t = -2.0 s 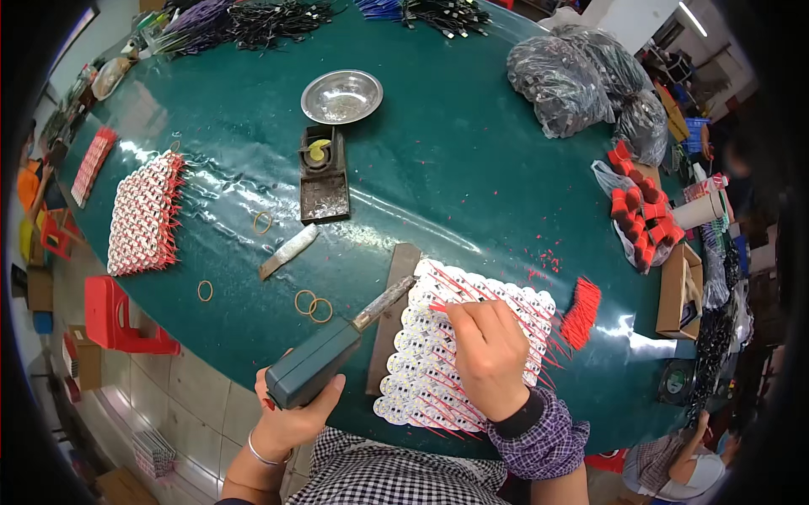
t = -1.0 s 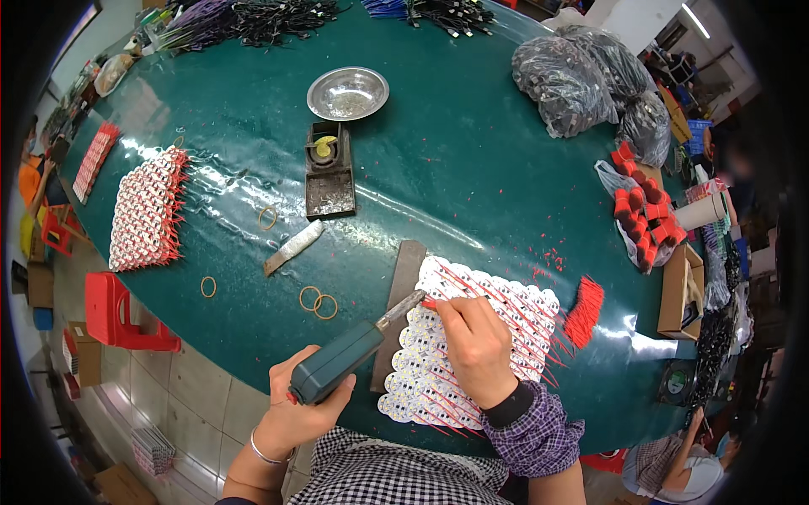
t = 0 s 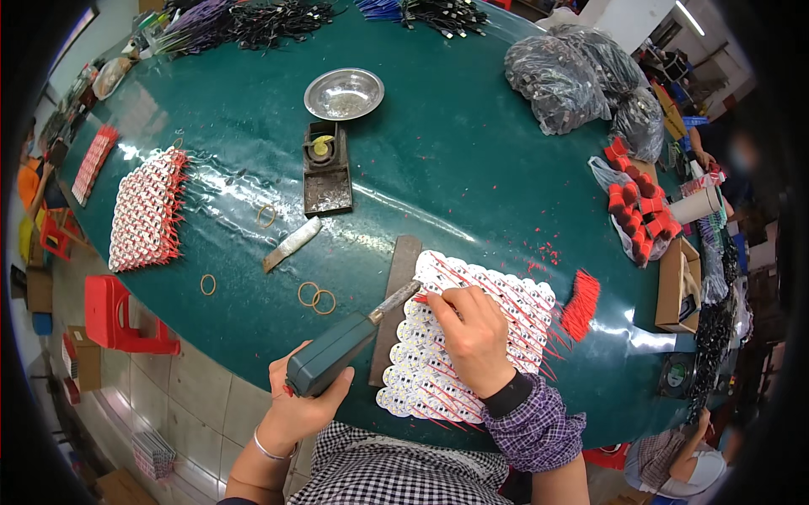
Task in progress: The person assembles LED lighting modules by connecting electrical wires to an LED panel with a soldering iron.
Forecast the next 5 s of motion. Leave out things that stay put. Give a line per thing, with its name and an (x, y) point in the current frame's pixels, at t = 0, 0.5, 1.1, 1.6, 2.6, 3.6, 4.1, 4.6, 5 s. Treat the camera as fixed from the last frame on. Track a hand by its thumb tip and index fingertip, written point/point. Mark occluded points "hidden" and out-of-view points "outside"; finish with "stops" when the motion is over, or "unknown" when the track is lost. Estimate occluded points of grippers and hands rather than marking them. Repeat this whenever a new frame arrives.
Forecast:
dark green soldering gun: (338, 348) (333, 352) (330, 366) (342, 368) (324, 372) (327, 373) (318, 382) (333, 387) (328, 387)
small bunch of red wires: (425, 299) (424, 298) (433, 314) (433, 315) (425, 316) (423, 319) (427, 337) stops
left hand: (350, 371)/(344, 357) (349, 374)/(344, 360) (346, 386)/(338, 369) (351, 390)/(345, 377) (340, 392)/(333, 373) (340, 394)/(335, 384) (332, 401)/(325, 384) (341, 408)/(337, 394) (338, 408)/(334, 394)
right hand: (439, 318)/(436, 298) (443, 315)/(431, 297) (450, 333)/(445, 312) (449, 332)/(444, 312) (441, 338)/(436, 315) (440, 340)/(436, 316) (445, 354)/(440, 335) stops

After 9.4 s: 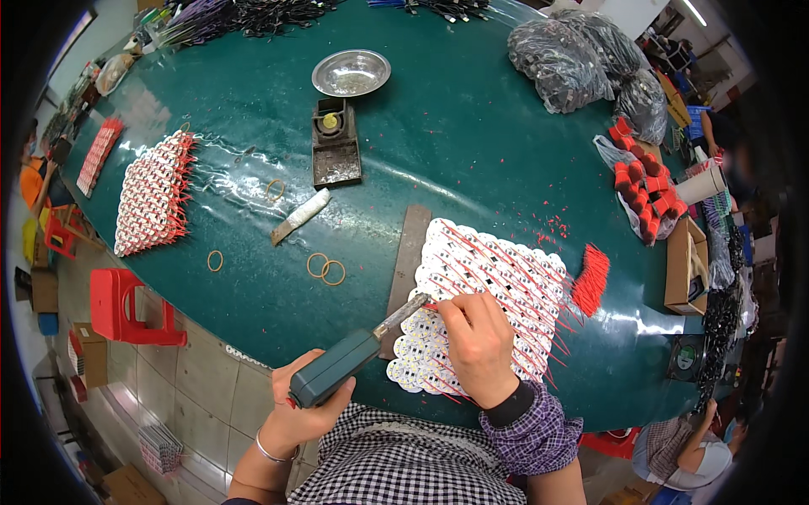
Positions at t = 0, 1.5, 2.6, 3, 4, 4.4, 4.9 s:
dark green soldering gun: (343, 361) (323, 371) (316, 370) (318, 383) (335, 382) (317, 387) (307, 382)
small bunch of red wires: (434, 307) (423, 312) (426, 316) (429, 328) (430, 323) (430, 322) (458, 360)
left hand: (350, 382)/(345, 366) (336, 391)/(329, 372) (333, 390)/(326, 374) (333, 401)/(326, 380) (343, 401)/(339, 388) (335, 407)/(330, 391) (326, 402)/(318, 383)
right hand: (449, 321)/(444, 306) (441, 322)/(438, 313) (445, 331)/(440, 314) (447, 342)/(439, 329) (448, 341)/(439, 325) (445, 342)/(438, 326) (468, 373)/(468, 364)

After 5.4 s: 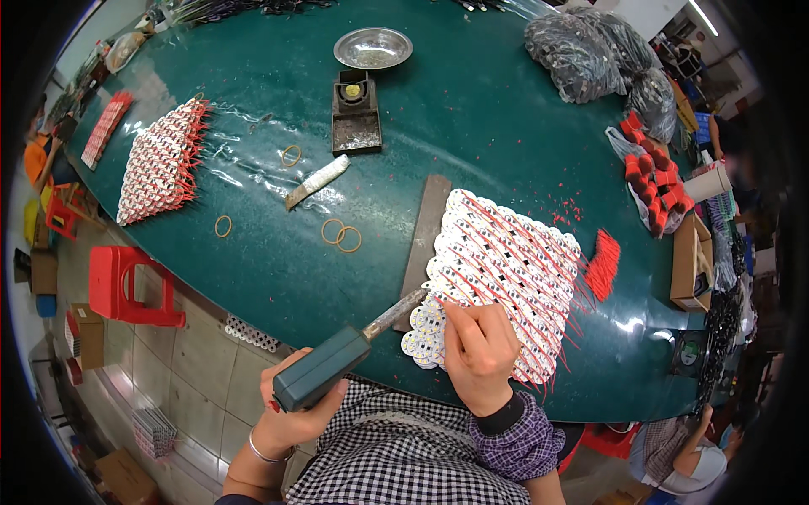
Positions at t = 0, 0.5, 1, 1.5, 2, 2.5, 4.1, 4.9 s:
dark green soldering gun: (329, 362) (334, 361) (324, 365) (325, 374) (333, 379) (318, 384) (316, 387) (301, 366)
small bunch of red wires: (442, 303) (441, 302) (439, 303) (452, 329) (443, 322) (445, 323) (431, 325) hidden
left hand: (343, 384)/(338, 365) (344, 385)/(339, 367) (338, 385)/(334, 368) (340, 395)/(336, 374) (342, 402)/(340, 381) (337, 405)/(331, 387) (333, 407)/(324, 394) (326, 388)/(317, 367)
right hand: (451, 318)/(451, 306) (450, 318)/(450, 307) (450, 321)/(449, 307) (456, 348)/(458, 333) (452, 341)/(453, 326) (453, 341)/(453, 326) (436, 334)/(440, 328) (474, 259)/(477, 257)

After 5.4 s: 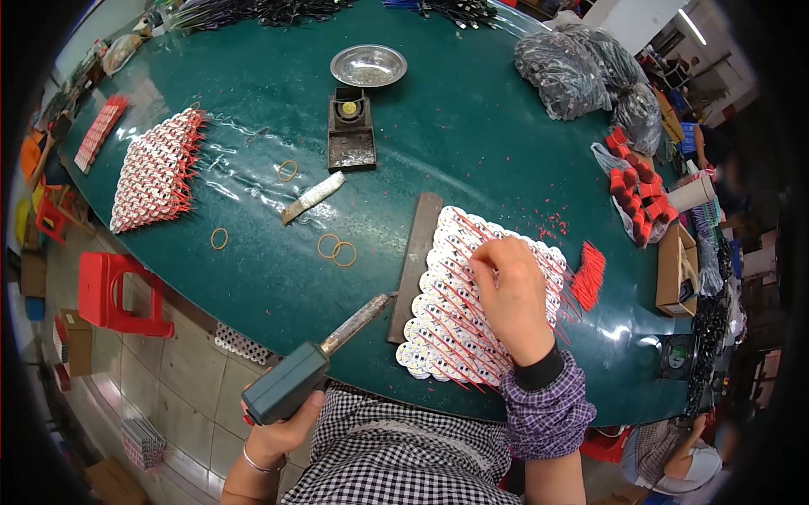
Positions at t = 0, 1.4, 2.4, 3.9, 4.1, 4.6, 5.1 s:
dark green soldering gun: (293, 376) (276, 365) (297, 391) (330, 407) (312, 412) (314, 411) (321, 414)
a few red wires: hidden (599, 274) (462, 359) (422, 353) stops
left hand: (319, 396)/(309, 374) (306, 389)/(291, 358) (325, 418)/(312, 387) (337, 425)/(329, 414) (329, 427)/(321, 416) (326, 433)/(319, 413) (329, 431)/(320, 419)
right hand: (477, 264)/(481, 265) (600, 280)/(603, 274) (472, 371)/(470, 361) (433, 363)/(429, 354) (434, 363)/(430, 353) (432, 366)/(429, 361) (423, 368)/(424, 359)

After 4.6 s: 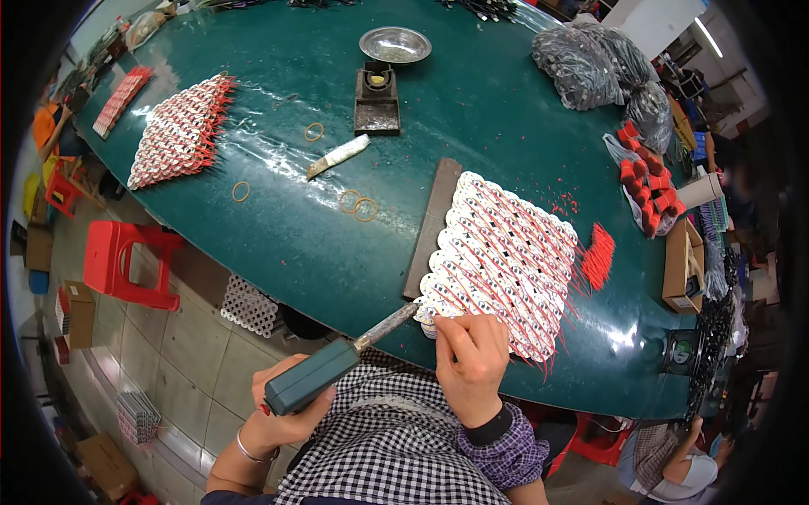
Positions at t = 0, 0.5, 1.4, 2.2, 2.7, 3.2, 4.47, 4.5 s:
dark green soldering gun: (320, 370) (326, 373) (266, 343) (259, 346) (130, 339) (68, 405) (390, 282) (396, 282)
white LED panel with red wires: (499, 266) (499, 266) (490, 270) (501, 267) (400, 231) (283, 179) (276, 182) (276, 182)
left hand: (330, 394)/(325, 371) (333, 393)/(325, 378) (293, 367)/(277, 333) (293, 367)/(273, 338) (170, 346)/(132, 320) (92, 391)/(67, 367) (425, 331)/(400, 271) (427, 332)/(404, 272)
right hand: (444, 329)/(441, 321) (434, 330)/(436, 319) (533, 321)/(559, 304) (552, 315)/(563, 304) (491, 287)/(502, 263) (320, 250)/(327, 216) (599, 250)/(598, 244) (601, 251)/(601, 245)

